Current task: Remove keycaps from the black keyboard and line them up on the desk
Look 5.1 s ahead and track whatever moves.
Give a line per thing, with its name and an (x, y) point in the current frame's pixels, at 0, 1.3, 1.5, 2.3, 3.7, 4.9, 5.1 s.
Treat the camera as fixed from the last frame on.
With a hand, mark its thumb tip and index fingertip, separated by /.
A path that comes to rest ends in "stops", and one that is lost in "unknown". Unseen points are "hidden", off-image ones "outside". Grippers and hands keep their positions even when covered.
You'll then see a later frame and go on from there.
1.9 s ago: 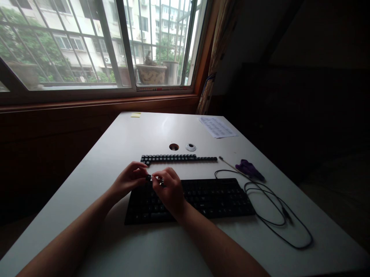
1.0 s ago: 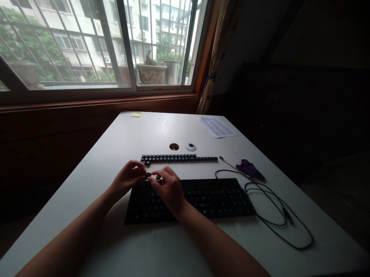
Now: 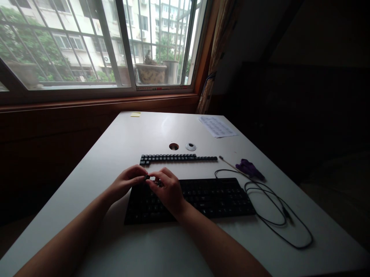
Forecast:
black keycap: (147, 178) (145, 179) (145, 179) (148, 176) (153, 167) (152, 164) (152, 164)
wire keycap puller: (157, 182) (157, 185) (157, 185) (160, 182) (158, 167) (156, 169) (156, 170)
left hand: (144, 178)/(146, 175) (143, 178)/(144, 174) (143, 179)/(144, 174) (142, 174)/(144, 173) (138, 180)/(139, 181) stops
right hand: (149, 181)/(149, 176) (148, 183)/(146, 177) (148, 183)/(146, 176) (151, 179)/(150, 175) (159, 168)/(154, 166) (158, 171)/(152, 161) (158, 171)/(152, 162)

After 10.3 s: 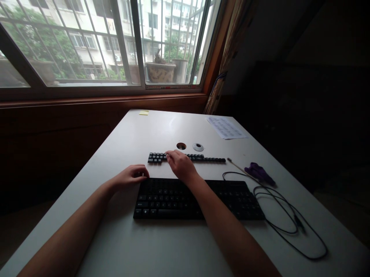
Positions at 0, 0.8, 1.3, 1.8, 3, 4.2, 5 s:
wire keycap puller: (169, 155) (174, 179) (168, 185) (173, 182) (175, 180) stops
left hand: (147, 177)/(148, 179) (149, 179)/(148, 179) (149, 179)/(148, 179) (149, 179)/(148, 180) (149, 179)/(148, 180) (148, 179)/(149, 179) (159, 188)/(162, 186)
right hand: (168, 156)/(165, 154) (166, 183)/(169, 185) (160, 190)/(164, 189) (165, 184)/(168, 186) (169, 180)/(169, 186) (171, 177)/(172, 183) (176, 172)/(174, 178)

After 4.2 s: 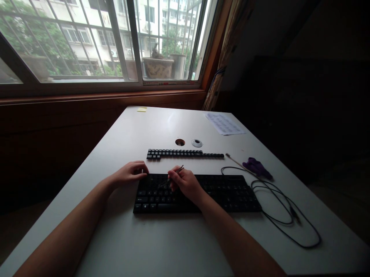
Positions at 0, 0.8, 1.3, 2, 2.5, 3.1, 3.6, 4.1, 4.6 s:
black keycap: (160, 187) (159, 182) (160, 174) (162, 173) (161, 175) (158, 173) stops
left hand: (147, 175)/(148, 175) (158, 183)/(161, 181) (158, 177)/(159, 174) (157, 177)/(164, 173) (159, 178)/(163, 176) (158, 174)/(162, 171) stops
right hand: (170, 172)/(171, 178) (175, 167)/(172, 173) (177, 166)/(173, 171) (178, 164)/(173, 169) (178, 164)/(174, 169) (175, 166)/(173, 169) stops

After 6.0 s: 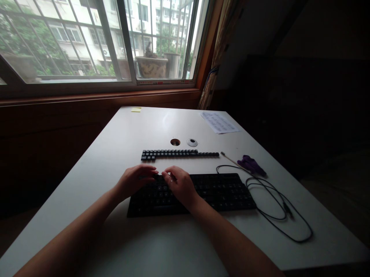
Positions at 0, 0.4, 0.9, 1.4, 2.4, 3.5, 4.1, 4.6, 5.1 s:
black keycap: (157, 177) (158, 177) (156, 176) (156, 178) (161, 171) (160, 164) (158, 159) stops
wire keycap puller: (171, 177) (171, 178) (169, 181) (167, 183) (171, 174) (167, 163) (164, 164) stops
left hand: (154, 181)/(154, 170) (154, 180)/(155, 170) (154, 180)/(156, 165) (152, 180)/(155, 162) (145, 168)/(148, 162) (138, 160)/(139, 161) stops
right hand: (163, 174)/(163, 176) (162, 176)/(163, 176) (163, 178)/(158, 175) (160, 180)/(158, 180) (164, 173)/(161, 170) (163, 164)/(160, 162) (164, 165)/(158, 159) stops

